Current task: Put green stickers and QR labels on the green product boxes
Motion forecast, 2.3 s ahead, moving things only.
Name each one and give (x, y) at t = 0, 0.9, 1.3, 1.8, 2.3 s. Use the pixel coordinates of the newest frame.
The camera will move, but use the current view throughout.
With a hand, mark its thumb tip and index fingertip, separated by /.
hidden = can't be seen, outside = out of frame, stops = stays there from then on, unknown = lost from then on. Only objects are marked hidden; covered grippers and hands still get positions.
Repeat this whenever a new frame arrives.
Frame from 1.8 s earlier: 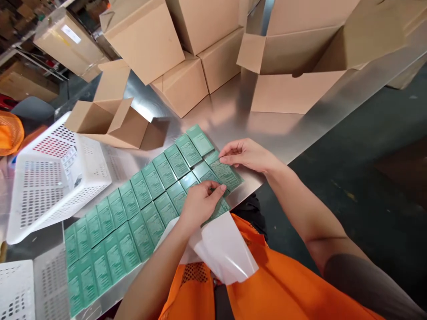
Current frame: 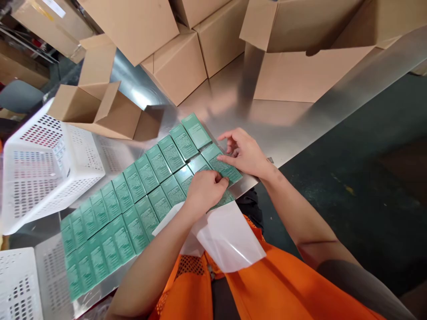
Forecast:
white sticker backing sheet: (223, 236) (181, 224) (172, 227) (176, 201) (180, 202)
green sticker: hidden (166, 191) (170, 192) (184, 156) (195, 129)
left hand: (225, 179)/(219, 191) (152, 168)/(164, 173) (156, 168)/(170, 168) (149, 170)/(147, 157) (191, 141)/(194, 149)
right hand: (220, 158)/(218, 144) (217, 168)/(217, 146) (182, 184)/(176, 189) (183, 231)/(182, 241) (188, 113)/(190, 109)

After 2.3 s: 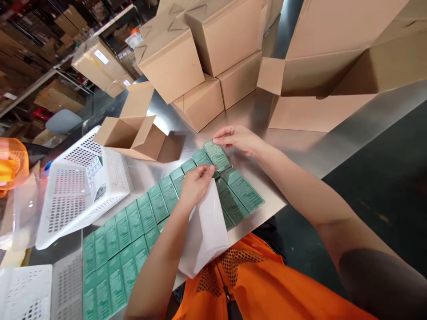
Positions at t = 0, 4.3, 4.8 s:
green sticker: (218, 156) (196, 166) (196, 166)
left hand: (214, 167)/(215, 173) (44, 292)/(69, 265) (56, 279)/(81, 256)
right hand: (212, 142)/(213, 139) (258, 120)/(274, 89) (228, 167)/(234, 152)

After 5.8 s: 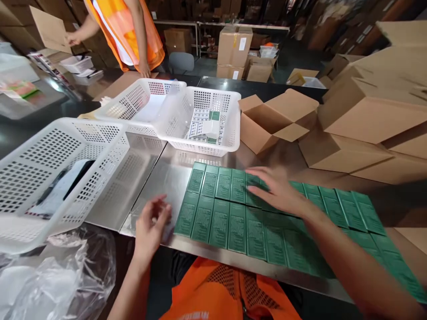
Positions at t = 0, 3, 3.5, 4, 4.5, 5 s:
green product box: (210, 180) (210, 180) (210, 180) (203, 175) (203, 175) (200, 176)
green product box: (203, 219) (203, 219) (203, 219) (198, 212) (198, 214) (193, 213)
left hand: (171, 203)/(166, 196) (156, 255)/(156, 229) (195, 248)/(203, 245) (208, 258)/(197, 236) (205, 263)/(198, 234) (199, 263)/(193, 236)
right hand: (253, 185)/(246, 171) (297, 149)/(297, 125) (206, 176)/(208, 168) (207, 189)/(204, 161) (209, 196)/(203, 156) (201, 199)/(198, 155)

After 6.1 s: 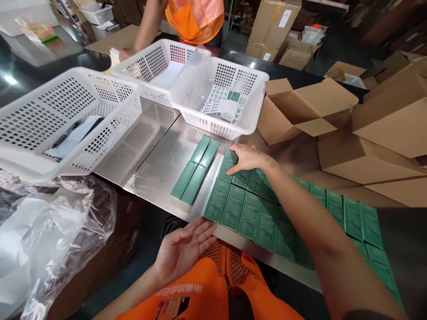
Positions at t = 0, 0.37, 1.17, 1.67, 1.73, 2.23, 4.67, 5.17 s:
green product box: (228, 166) (217, 155) (224, 153) (224, 153) (224, 153) (224, 153) hidden hidden
green product box: (217, 201) (205, 188) (205, 187) (205, 187) (205, 187) (205, 187) hidden hidden
green product box: (242, 177) (242, 177) (231, 157) (231, 158) (231, 158) hidden hidden hidden
green product box: (233, 208) (233, 208) (216, 190) (216, 192) (216, 192) (216, 192) hidden hidden
green product box: (267, 225) (267, 225) (267, 225) (267, 225) (267, 225) (267, 225) (237, 209) hidden
left hand: (191, 232)/(206, 217) (204, 244)/(201, 208) (206, 240)/(214, 214) (200, 256)/(210, 220) (212, 232)/(222, 201) (266, 166)/(262, 164) unknown
right hand: (227, 174)/(227, 152) (215, 172)/(220, 141) (233, 173)/(235, 150) (248, 192)/(262, 148) (252, 215)/(258, 173) (242, 228)/(236, 219) (223, 222)/(233, 205) (285, 251)/(277, 233)

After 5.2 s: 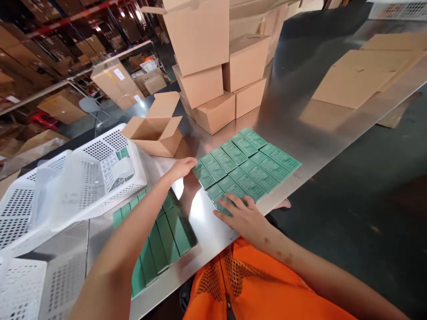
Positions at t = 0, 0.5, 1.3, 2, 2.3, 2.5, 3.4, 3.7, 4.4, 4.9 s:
green product box: (204, 174) (175, 192) hidden hidden hidden hidden hidden hidden hidden hidden
green product box: (220, 199) (188, 220) hidden hidden hidden hidden hidden hidden hidden hidden
green product box: (213, 167) (213, 167) (213, 167) (185, 183) hidden hidden hidden hidden hidden hidden
green product box: (233, 189) (233, 189) (233, 189) (198, 212) hidden hidden hidden hidden hidden hidden
green product box: (247, 183) (247, 183) (247, 183) (247, 183) (247, 183) (242, 180) (219, 209) hidden hidden hidden
green product box: (234, 153) (234, 153) (234, 153) (234, 153) (234, 153) (234, 153) (234, 153) (232, 152) (197, 174) hidden
green product box: (260, 175) (260, 175) (260, 175) (260, 175) (260, 175) (260, 175) (260, 175) (257, 172) (214, 202) hidden
left hand: (195, 161)/(198, 160) (177, 176)/(172, 178) (200, 153)/(202, 153) (184, 173)/(177, 176) unknown
right hand: (232, 215)/(216, 212) (192, 242)/(189, 232) (248, 205)/(229, 205) (205, 236)/(198, 224) (255, 202)/(235, 196) (252, 196)/(237, 195) (253, 209)/(241, 195) (276, 185)/(257, 184) (222, 225)/(216, 214) (286, 180)/(269, 176)

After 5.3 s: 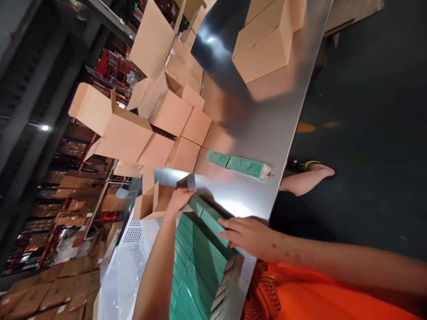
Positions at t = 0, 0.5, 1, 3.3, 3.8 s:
green product box: hidden hidden hidden (184, 250) (169, 264)
green product box: hidden hidden hidden (210, 283) (191, 296)
green product box: hidden hidden hidden (187, 242) (170, 258)
green product box: hidden hidden hidden (215, 272) (193, 287)
green product box: hidden hidden hidden (191, 234) (172, 251)
green product box: hidden hidden hidden (204, 273) (195, 280)
green product box: hidden hidden hidden (186, 232) (160, 261)
green product box: hidden hidden hidden (206, 264) (196, 274)
green product box: (198, 205) hidden hidden (194, 194) hidden
green product box: (219, 228) hidden hidden (230, 197) hidden
green product box: (218, 158) (218, 158) (206, 205) (200, 184) hidden
green product box: (246, 166) (246, 166) (218, 234) (226, 196) hidden
left hand: (195, 189)/(193, 191) (204, 157)/(203, 157) (198, 182)/(197, 181) (165, 269)/(171, 253) (158, 281)/(169, 254)
right hand: (229, 243)/(220, 235) (260, 179)/(235, 180) (230, 238)/(207, 229) (213, 176)/(215, 167) (142, 247)/(140, 243)

